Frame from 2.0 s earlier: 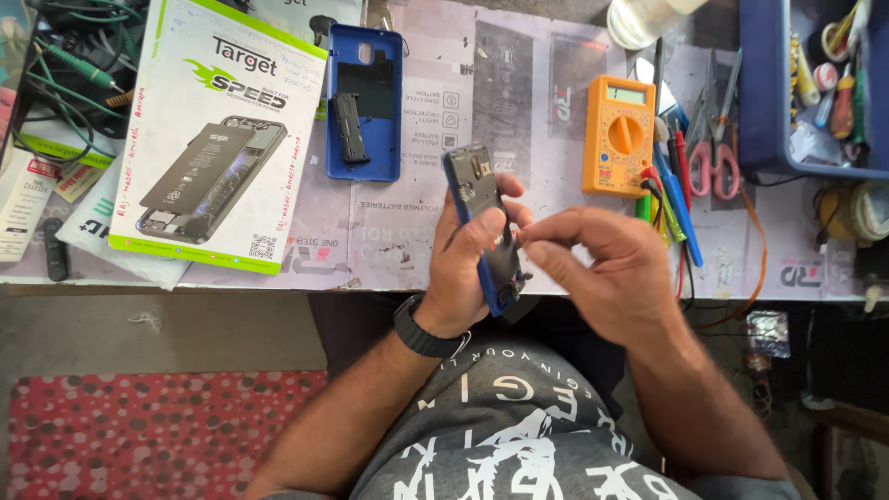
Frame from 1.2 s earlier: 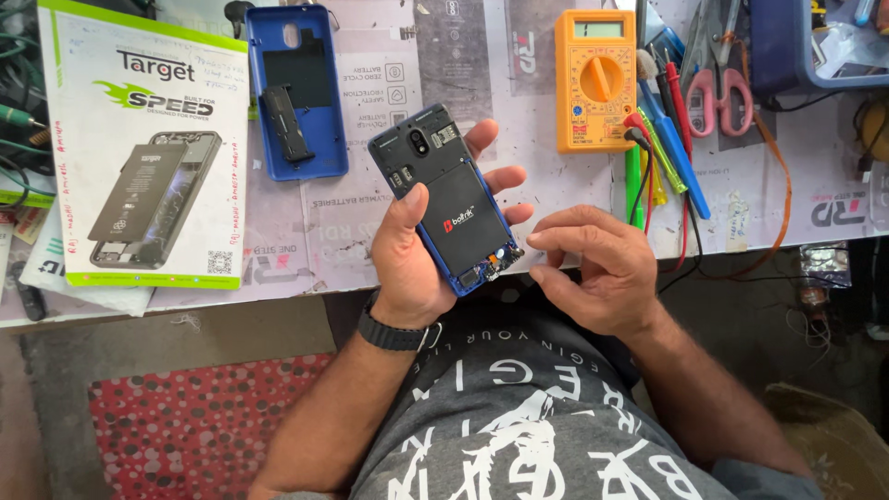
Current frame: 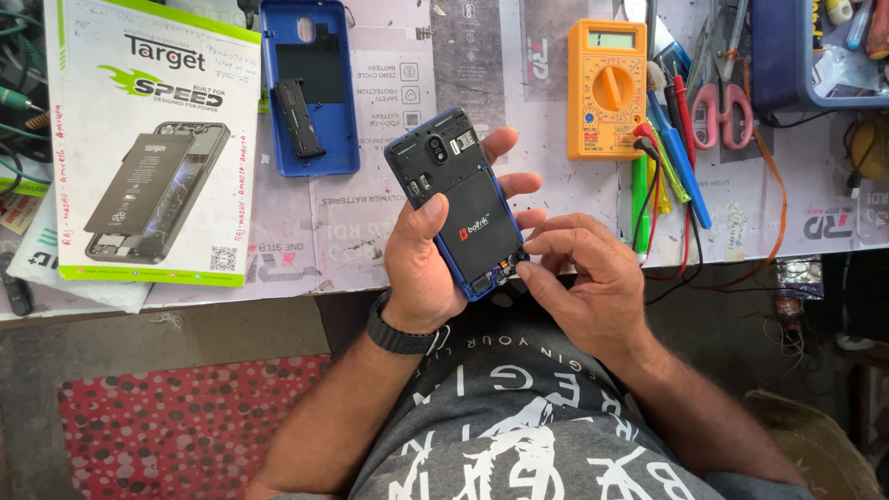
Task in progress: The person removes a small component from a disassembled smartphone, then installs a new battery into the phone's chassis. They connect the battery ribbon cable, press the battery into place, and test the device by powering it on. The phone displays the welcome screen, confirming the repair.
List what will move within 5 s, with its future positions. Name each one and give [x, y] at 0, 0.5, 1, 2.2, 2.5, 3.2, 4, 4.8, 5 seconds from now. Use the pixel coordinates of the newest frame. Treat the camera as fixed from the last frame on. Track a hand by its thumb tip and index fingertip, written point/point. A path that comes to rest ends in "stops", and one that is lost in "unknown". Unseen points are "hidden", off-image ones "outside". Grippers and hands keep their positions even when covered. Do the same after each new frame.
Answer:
left hand: [433, 201]/[479, 130] [433, 205]/[482, 134] [430, 201]/[480, 140] [421, 200]/[474, 141] [410, 197]/[482, 153] [401, 193]/[477, 147] [400, 192]/[488, 145] [411, 198]/[454, 128] [411, 199]/[466, 127]
right hand: [523, 268]/[533, 247] [519, 267]/[530, 241] [525, 273]/[530, 246] [512, 260]/[525, 246] [510, 265]/[523, 251] [488, 289]/[476, 278] [489, 291]/[479, 287] [515, 246]/[492, 230] [523, 237]/[501, 225]

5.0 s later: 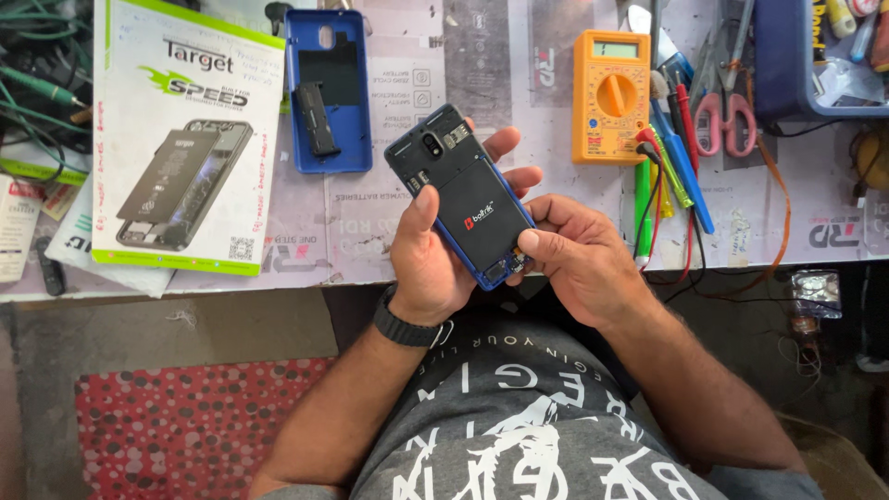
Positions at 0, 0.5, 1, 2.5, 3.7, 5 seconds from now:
blue smartphone with back cover off: [461, 197] [495, 172] [532, 97] [691, 470] [590, 39] [556, 12]
left hand: [422, 189]/[475, 127] [488, 200]/[532, 74] [531, 76]/outside [656, 326]/[777, 275] [585, 147]/[607, 121] [568, 117]/[585, 103]
right hand: [531, 231]/[511, 221] [582, 218]/[554, 197] [599, 248]/[712, 181] [690, 372]/[751, 360] [647, 95]/[617, 24] [620, 93]/[572, 11]

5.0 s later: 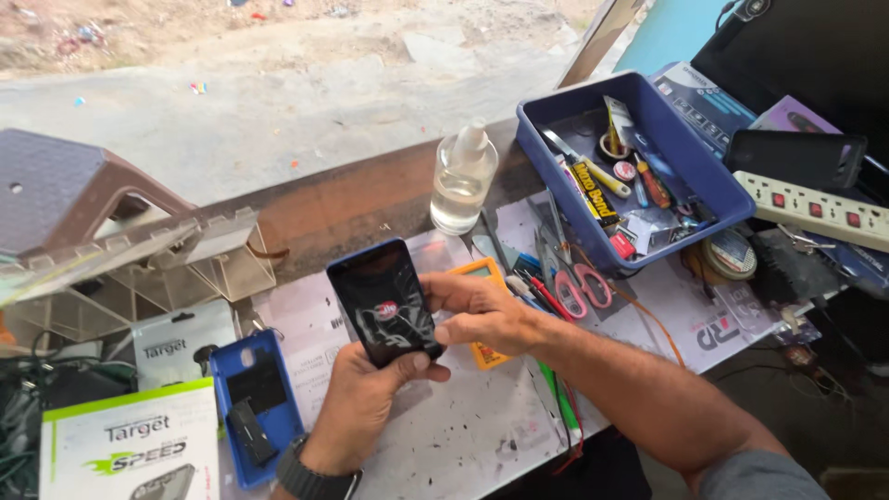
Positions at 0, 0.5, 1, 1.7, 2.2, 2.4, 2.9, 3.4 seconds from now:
right hand: [445, 338]/[402, 294] [449, 347]/[404, 308] [453, 318]/[410, 291] [457, 267]/[438, 262] [479, 247]/[476, 267] [473, 248]/[471, 267] [469, 255]/[467, 266] [469, 258]/[467, 265]

